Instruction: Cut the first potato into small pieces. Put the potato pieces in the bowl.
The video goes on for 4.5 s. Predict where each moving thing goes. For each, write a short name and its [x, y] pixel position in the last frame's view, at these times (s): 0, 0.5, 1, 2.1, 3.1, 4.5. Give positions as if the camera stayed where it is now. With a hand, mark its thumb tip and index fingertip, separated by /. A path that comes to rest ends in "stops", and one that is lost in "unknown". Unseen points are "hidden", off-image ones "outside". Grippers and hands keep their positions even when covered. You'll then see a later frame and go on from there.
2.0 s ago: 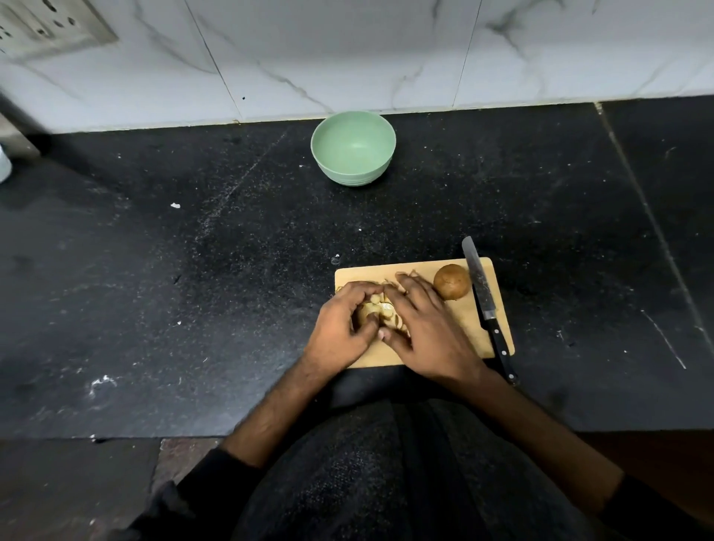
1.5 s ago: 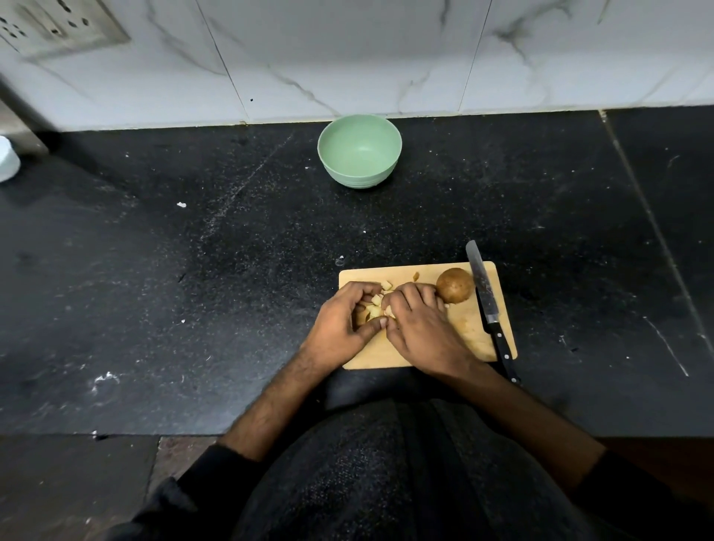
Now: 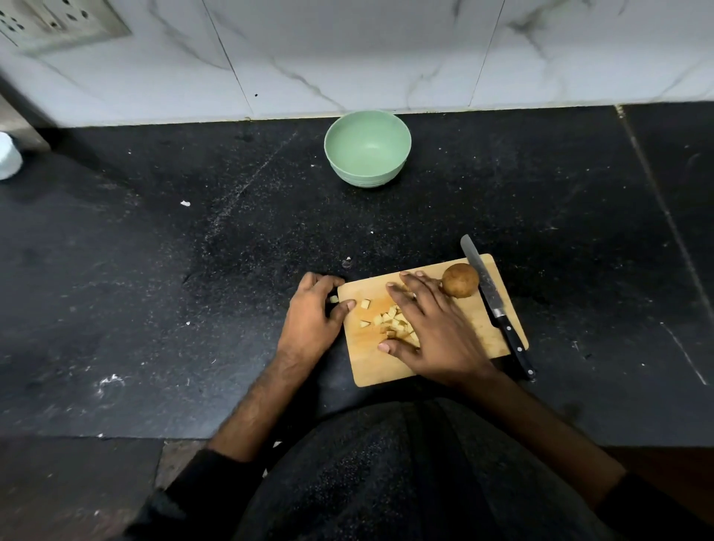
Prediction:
bunch of diced potato pieces: [397, 322] [396, 314] [388, 296] [367, 147] [361, 161] [361, 161]
left hand: [351, 302]/[344, 284] [332, 281]/[331, 269] [359, 263]/[386, 276] [291, 94]/[348, 98] [334, 145]/[359, 151] [357, 287]/[378, 284]
right hand: [383, 338]/[392, 282] [374, 323]/[374, 309] [380, 277]/[382, 274] [361, 97]/[359, 94] [388, 143]/[378, 151] [383, 318]/[408, 272]

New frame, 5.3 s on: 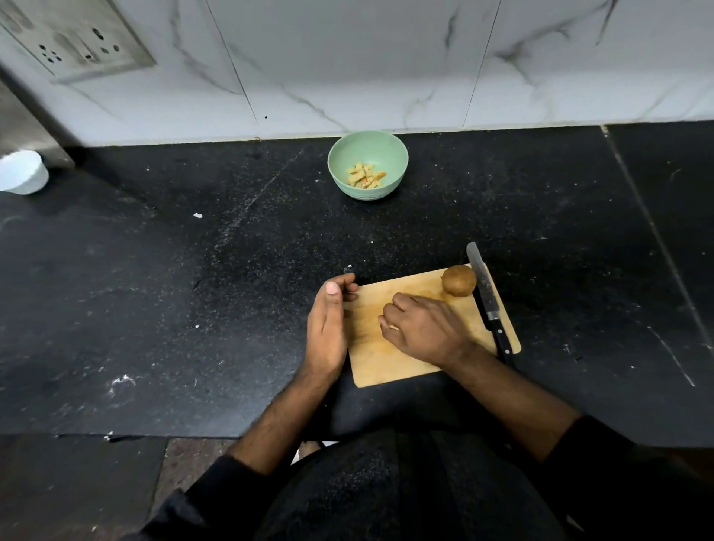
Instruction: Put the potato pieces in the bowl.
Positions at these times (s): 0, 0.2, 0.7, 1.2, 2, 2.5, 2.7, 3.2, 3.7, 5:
green bowl: [368, 165] [368, 165] [368, 165] [368, 165] [368, 165] [366, 164] [370, 178] [381, 225] [375, 223] [375, 223]
bunch of diced potato pieces: [396, 323] [399, 320] [388, 166] [355, 166] [361, 167] hidden hidden hidden hidden hidden
potato wedge with skin: hidden hidden hidden hidden hidden hidden hidden [373, 238] [373, 226] [385, 322]
left hand: [331, 282]/[353, 277] [332, 275]/[353, 272] [351, 210]/[351, 199] [317, 170]/[316, 163] [344, 179]/[343, 169] [325, 194]/[326, 183] [331, 199]/[333, 188] [344, 217]/[348, 205] [373, 225]/[382, 218] [354, 270]/[356, 270]
right hand: [382, 316]/[396, 318] [386, 310]/[398, 314] [373, 158]/[377, 182] [346, 141]/[343, 157] [391, 84]/[352, 134] [350, 208]/[360, 194] [375, 204]/[367, 198] [376, 246]/[379, 241] [382, 233]/[375, 231] [369, 236]/[364, 230]

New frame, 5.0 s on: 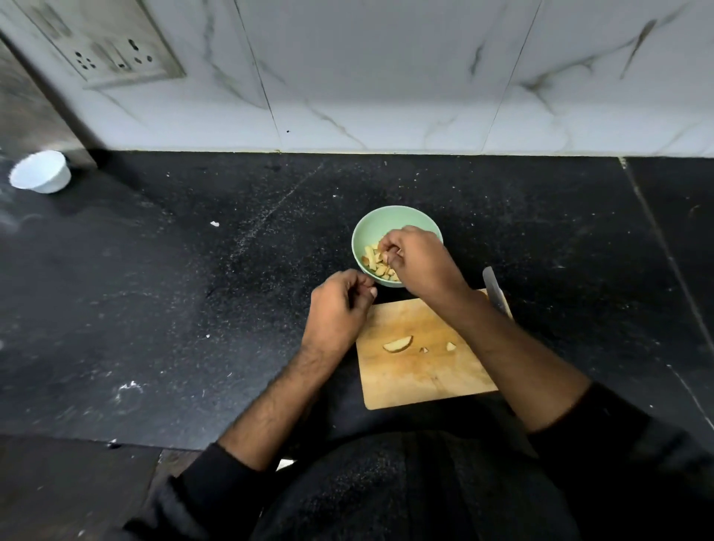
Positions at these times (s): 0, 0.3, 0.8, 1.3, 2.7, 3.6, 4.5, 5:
small potato strip: hidden [369, 247] [386, 259] [412, 331] [419, 328] [421, 336] [435, 340] [434, 308]
left hand: [370, 290]/[372, 290] [371, 277]/[373, 271] [375, 272]/[373, 265] [408, 329]/[413, 331] [409, 324]/[411, 309] [381, 312]/[391, 305] [414, 352]/[407, 335] [413, 340]/[410, 321]
right hand: [387, 256]/[382, 250] [364, 255]/[363, 236] [388, 253]/[381, 240] [417, 330]/[416, 321] [428, 325]/[421, 321] [438, 331]/[418, 313] [438, 343]/[427, 337] [428, 318]/[426, 309]

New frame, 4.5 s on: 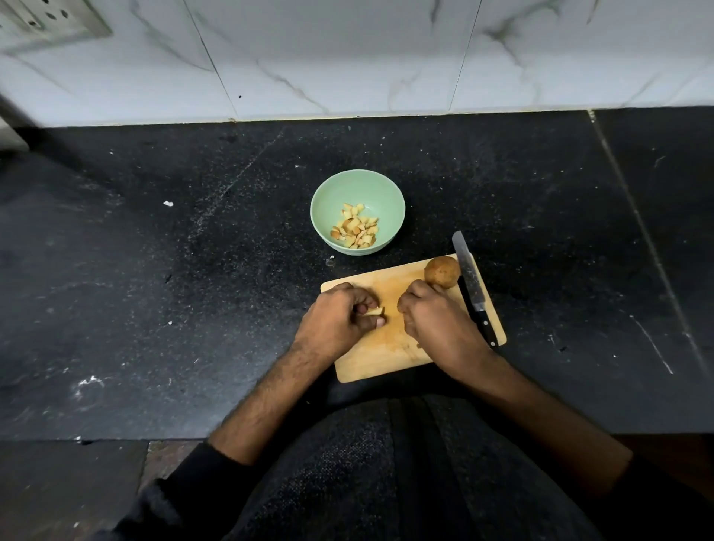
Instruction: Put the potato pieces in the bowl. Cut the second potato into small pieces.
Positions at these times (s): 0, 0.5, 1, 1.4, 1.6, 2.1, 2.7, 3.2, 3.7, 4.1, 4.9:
black-handled knife: [477, 302] [477, 302] [477, 302] [477, 302] [477, 302] [482, 302] [418, 357] [416, 352] [410, 343] [422, 358] [404, 350]
potato wedge with skin: [373, 312] [371, 314] [369, 315] [383, 309] [390, 306] [374, 313] stops
small potato strip: [406, 309] [402, 277] hidden hidden hidden hidden hidden hidden hidden hidden hidden
left hand: [385, 322]/[378, 307] [384, 311]/[380, 292] [368, 293]/[365, 281] [382, 303]/[380, 287] [403, 307]/[400, 291] [392, 315]/[384, 290] [369, 321]/[369, 306] [369, 320]/[370, 308] [370, 315]/[366, 312] [371, 315]/[368, 312] [362, 322]/[361, 317]
right hand: [409, 312]/[398, 307] [397, 287]/[394, 278] [364, 193]/[365, 184] [417, 224]/[409, 221] [449, 273]/[446, 263] [476, 322]/[483, 299] [420, 371]/[422, 360] [416, 367]/[418, 357] [425, 364]/[413, 348] [432, 377]/[426, 355] [414, 363]/[409, 346]

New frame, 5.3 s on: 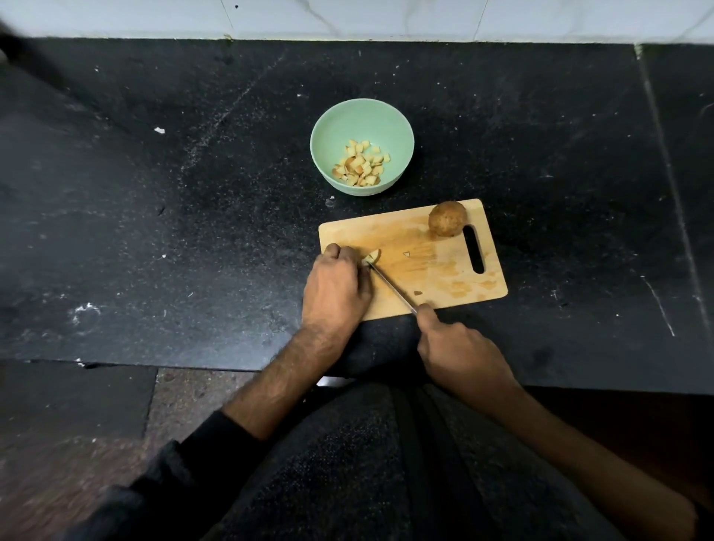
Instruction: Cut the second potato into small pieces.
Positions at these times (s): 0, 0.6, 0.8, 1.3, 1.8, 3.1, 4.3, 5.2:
black-handled knife: [414, 309] [393, 304] [389, 305] [391, 296] [421, 312] [399, 247] stops
left hand: [363, 263]/[355, 258] [349, 272]/[347, 270] [351, 270]/[348, 271] [351, 268]/[349, 273] [351, 274]/[339, 277] [342, 265]/[338, 241] [325, 252]/[319, 237] [352, 201]/[349, 182]
right hand: [422, 327]/[419, 303] [405, 317]/[405, 299] [405, 317]/[401, 297] [400, 310]/[399, 292] [432, 323]/[428, 311] [370, 265]/[360, 254] [386, 277]/[359, 266] [410, 141]/[394, 135]

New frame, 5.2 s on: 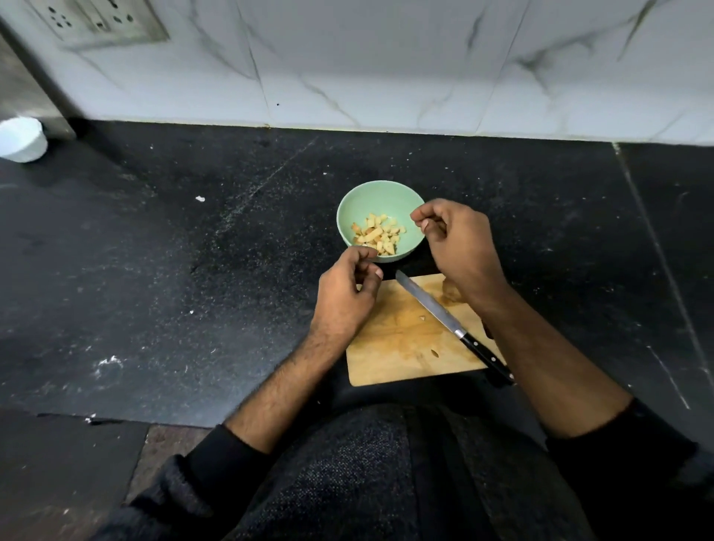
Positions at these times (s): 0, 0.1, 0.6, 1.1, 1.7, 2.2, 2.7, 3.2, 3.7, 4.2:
green bowl: [382, 221] [382, 221] [382, 221] [382, 221] [382, 221] [386, 220] [404, 188] stops
black-handled knife: [455, 327] [455, 327] [455, 327] [455, 327] [527, 313] [427, 253] [413, 216] [449, 336] [463, 349] [439, 322]
whole brown potato: [454, 289] [454, 289] [448, 292] [403, 321] [401, 322] [382, 299] [382, 300] [393, 309] [399, 308] [398, 306]
left hand: [376, 268]/[374, 251] [387, 271]/[387, 256] [425, 290]/[421, 282] [416, 329]/[401, 300] [417, 337]/[401, 300] [403, 312]/[376, 278] [401, 313]/[375, 273] [408, 330]/[386, 293] [401, 315]/[384, 304] [390, 311]/[381, 302]
right hand: [430, 219]/[416, 213] [450, 235]/[442, 224] [434, 312]/[442, 269] [406, 343]/[409, 291] [500, 325]/[500, 314] [406, 282]/[397, 251] [408, 232]/[400, 222] [419, 343]/[416, 339] [437, 351]/[441, 350] [422, 342]/[420, 339]

